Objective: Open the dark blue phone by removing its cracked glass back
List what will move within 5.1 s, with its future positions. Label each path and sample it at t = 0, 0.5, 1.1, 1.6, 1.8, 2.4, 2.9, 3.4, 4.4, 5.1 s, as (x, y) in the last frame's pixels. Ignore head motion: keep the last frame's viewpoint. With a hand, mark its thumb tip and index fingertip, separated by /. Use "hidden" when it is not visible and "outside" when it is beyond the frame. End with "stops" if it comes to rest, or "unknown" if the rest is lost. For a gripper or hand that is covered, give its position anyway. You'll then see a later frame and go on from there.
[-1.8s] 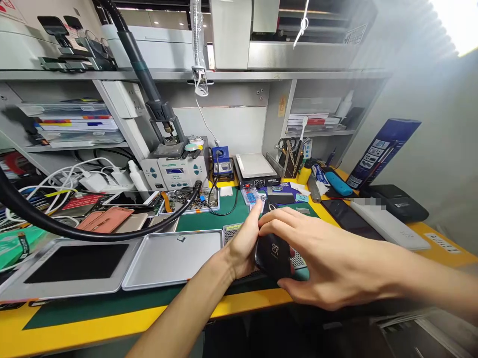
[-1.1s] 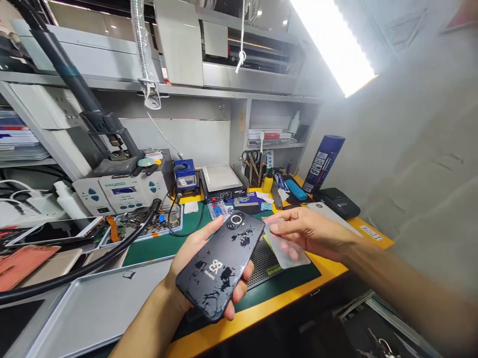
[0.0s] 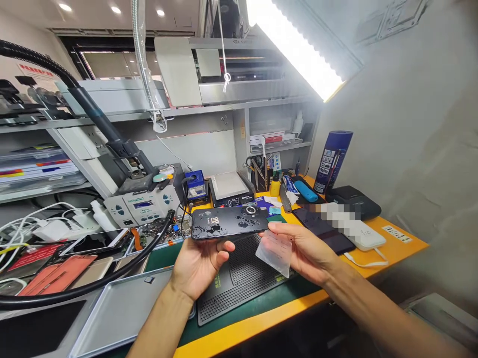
dark blue phone with cracked back: (229, 222) (211, 246) (212, 247) (212, 255) (212, 260) (219, 255) (218, 275) (221, 249) (224, 242) (228, 246)
clear plastic pry card: (274, 253) (273, 278) (281, 276) (285, 274) (294, 271) (301, 279) (296, 277) (300, 276) (288, 293) (304, 299)
left hand: (224, 234)/(234, 231) (244, 254)/(229, 216) (244, 250)/(230, 218) unknown
right hand: (265, 228)/(268, 228) (259, 243)/(252, 243) (263, 247)/(265, 270) (266, 246)/(260, 268) (270, 256)/(271, 273) (277, 274)/(279, 289) (270, 257)/(269, 272) (272, 260)/(273, 277) (274, 261)/(267, 269) (275, 265)/(273, 280)

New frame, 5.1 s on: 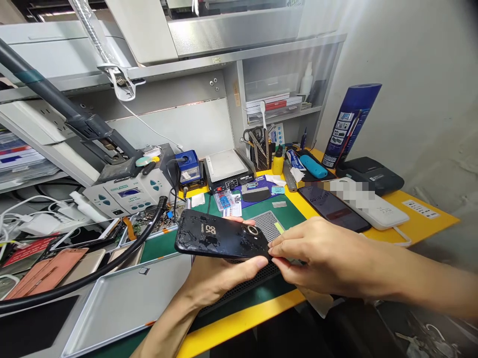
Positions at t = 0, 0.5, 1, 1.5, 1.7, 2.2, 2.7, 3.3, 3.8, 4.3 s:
dark blue phone with cracked back: (223, 238) (220, 238) (220, 237) (222, 237) (220, 239) (219, 240) (222, 240) (214, 232) (192, 222) (202, 222)
clear plastic pry card: (315, 298) (315, 300) (315, 297) (313, 295) (311, 295) (301, 304) (312, 306) hidden hidden (277, 237)
left hand: (261, 257)/(248, 223) (260, 256)/(245, 221) (259, 254)/(245, 221) (259, 255)/(242, 221) (254, 258)/(237, 213) (255, 274)/(237, 220) (253, 270)/(241, 222) (249, 249)/(245, 225) (219, 227)/(207, 204) (201, 221)/(201, 206)
right hand: (280, 258)/(277, 274) (281, 258)/(274, 266) (276, 254)/(274, 263) (275, 251)/(270, 256) (273, 252)/(265, 254) (267, 258)/(257, 260) (260, 257)/(251, 261) (239, 240)/(229, 245) (223, 229)/(223, 240) (281, 245)/(264, 229)

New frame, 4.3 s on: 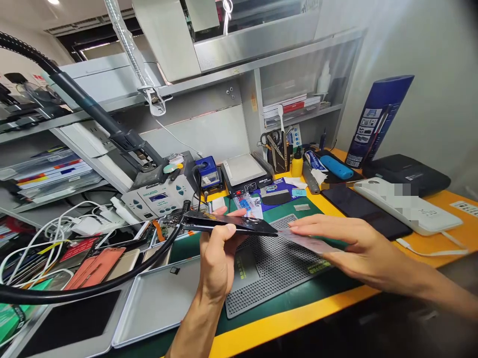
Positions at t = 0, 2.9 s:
dark blue phone with cracked back: (230, 225) (246, 232)
clear plastic pry card: (308, 242) (329, 268)
left hand: (230, 224)/(227, 210) (259, 229)/(241, 219)
right hand: (313, 250)/(293, 233) (302, 236)/(305, 258)

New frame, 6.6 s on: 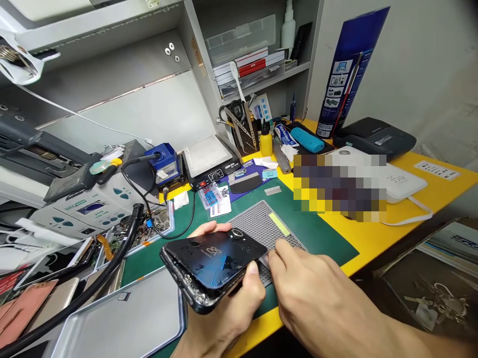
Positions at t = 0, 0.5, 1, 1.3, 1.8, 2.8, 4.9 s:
dark blue phone with cracked back: (214, 263) (203, 244) (204, 242) (204, 244) (204, 245) (201, 240) (200, 250)
clear plastic pry card: (267, 260) (267, 248) (273, 250) (271, 266) (265, 262) (270, 253) hidden
left hand: (254, 259)/(220, 226) (223, 241)/(206, 223) (214, 239)/(204, 223) (215, 241)/(204, 223) (217, 241)/(202, 224) (212, 240)/(203, 218) (246, 259)/(228, 229)
right hand: (294, 281)/(276, 284) (305, 266)/(269, 251) (291, 254)/(275, 250) (288, 260)/(264, 260) (283, 258)/(260, 257) (282, 257)/(265, 248) (222, 239)/(221, 260)

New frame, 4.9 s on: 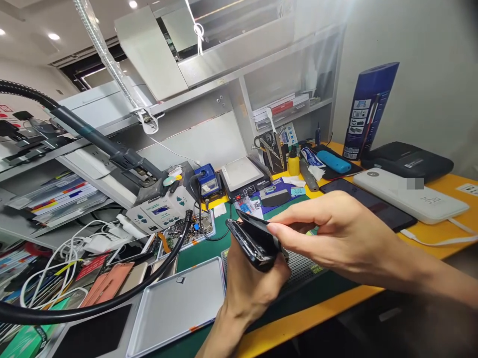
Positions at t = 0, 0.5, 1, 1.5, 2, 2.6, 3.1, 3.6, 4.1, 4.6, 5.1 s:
dark blue phone with cracked back: (254, 239) (255, 242) (254, 237) (247, 235) (212, 231) (203, 235) (200, 240) (199, 240) (196, 242) (202, 235) (227, 232)
left hand: (286, 253)/(271, 229) (259, 239)/(247, 219) (262, 238)/(253, 222) (261, 238)/(244, 221) (217, 228)/(206, 217) (217, 228)/(200, 220) (220, 228)/(198, 220) (220, 228)/(197, 221) (215, 229)/(193, 223) (208, 229)/(197, 222) (241, 236)/(226, 210)
right hand: (275, 227)/(273, 243) (281, 262)/(261, 241) (285, 254)/(260, 246) (283, 252)/(259, 246) (246, 219)/(229, 221) (246, 231)/(242, 232) (252, 229)/(249, 238) (251, 227)/(247, 232) (253, 227)/(244, 230) (249, 218)/(244, 225) (297, 230)/(303, 213)

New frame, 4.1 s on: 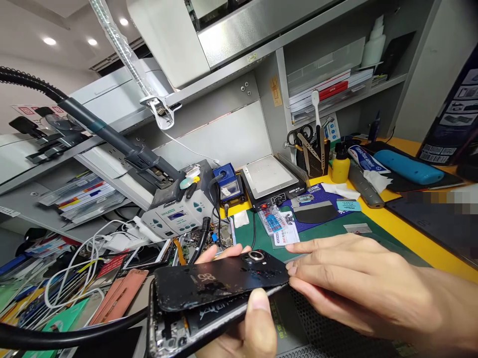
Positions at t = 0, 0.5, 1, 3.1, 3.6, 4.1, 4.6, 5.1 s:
dark blue phone with cracked back: (218, 295) (225, 277) (262, 280) (283, 351) (284, 337) (276, 337) (266, 315) (301, 355)
left hand: (246, 275)/(212, 253) (234, 268)/(217, 247) (289, 296)/(257, 238) (327, 346)/(285, 271) (310, 323)/(282, 272) (317, 331)/(292, 277) (297, 338)/(280, 273) outside/(325, 312)
right hand: (306, 279)/(293, 286) (297, 260)/(287, 267) (358, 269)/(359, 240) outside unknown

